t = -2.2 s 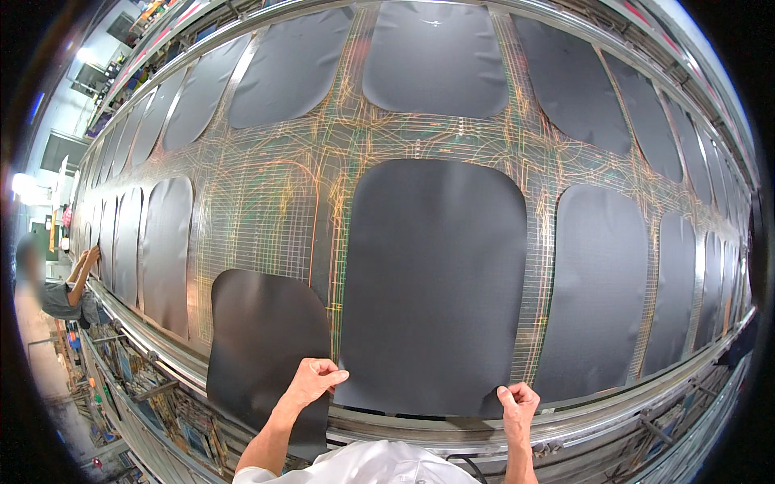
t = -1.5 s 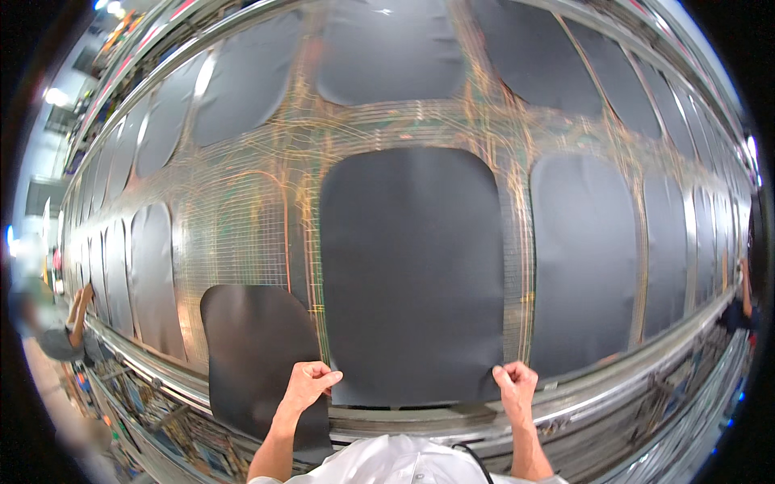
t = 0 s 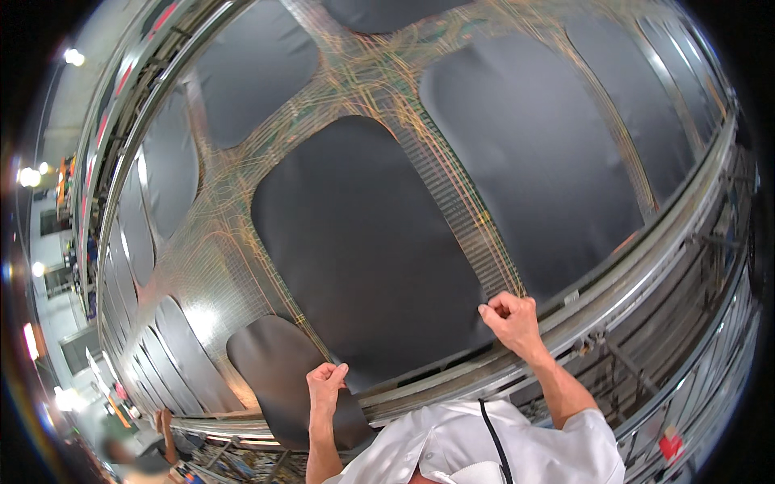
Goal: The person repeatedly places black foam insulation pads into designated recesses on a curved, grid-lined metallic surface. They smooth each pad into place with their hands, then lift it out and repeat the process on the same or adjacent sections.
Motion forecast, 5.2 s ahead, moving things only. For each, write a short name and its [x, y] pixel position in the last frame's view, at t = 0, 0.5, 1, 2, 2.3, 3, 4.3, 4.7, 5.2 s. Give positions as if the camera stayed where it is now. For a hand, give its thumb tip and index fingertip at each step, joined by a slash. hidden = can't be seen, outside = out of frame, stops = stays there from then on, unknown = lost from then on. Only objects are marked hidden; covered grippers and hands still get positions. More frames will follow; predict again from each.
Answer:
black foam pad with rounded corners: [288, 381] [288, 381] [288, 381] [288, 381] [288, 381] [288, 381] [184, 325] [116, 280] [228, 300]
left hand: [344, 364]/[341, 373] [350, 363]/[349, 373] [391, 359]/[374, 337] [368, 291]/[351, 258] [323, 242]/[298, 218] [266, 439]/[262, 442] [114, 370]/[118, 362] [51, 347]/[50, 329] [205, 360]/[208, 368]
right hand: [484, 306]/[493, 311] [489, 303]/[498, 309] [446, 304]/[433, 278] [419, 354]/[400, 329] [377, 265]/[370, 226] [430, 375]/[430, 359] [112, 325]/[123, 318] unknown

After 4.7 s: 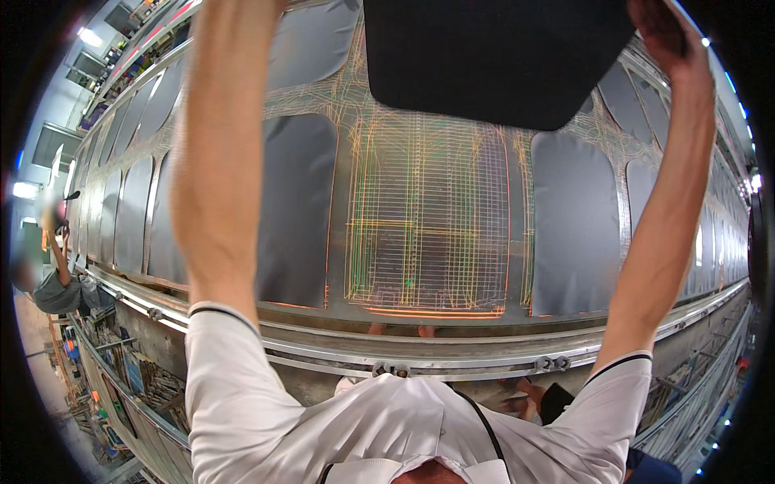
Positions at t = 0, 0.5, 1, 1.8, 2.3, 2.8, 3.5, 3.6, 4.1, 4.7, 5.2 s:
black foam pad with rounded corners: [490, 42] [432, 173] [427, 201] [425, 210] [431, 210] [435, 213] stops
left hand: outside [355, 205]/[352, 217] [354, 265]/[348, 276] [357, 279]/[353, 287] [361, 282]/[356, 290] [363, 289]/[357, 300] [365, 294]/[358, 305] stops

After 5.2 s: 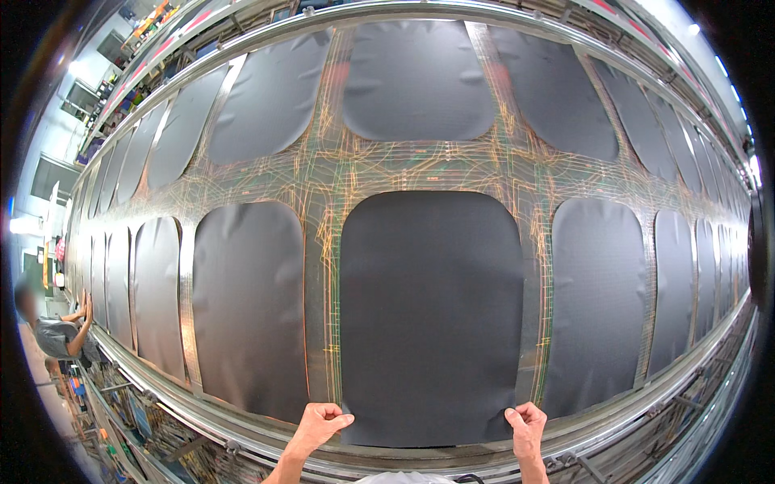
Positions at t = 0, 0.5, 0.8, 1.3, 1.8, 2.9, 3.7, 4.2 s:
left hand: [353, 417]/[343, 425] [350, 415]/[342, 423] [344, 411]/[340, 416] [339, 409]/[335, 416] [337, 409]/[333, 416] [453, 380]/[452, 338] [436, 241]/[411, 195] [344, 387]/[328, 371]
right hand: [508, 410]/[514, 418] [506, 410]/[510, 417] [502, 408]/[506, 413] [498, 408]/[500, 419] [497, 409]/[498, 419] [442, 362]/[434, 326] [444, 228]/[444, 196] [512, 385]/[528, 366]

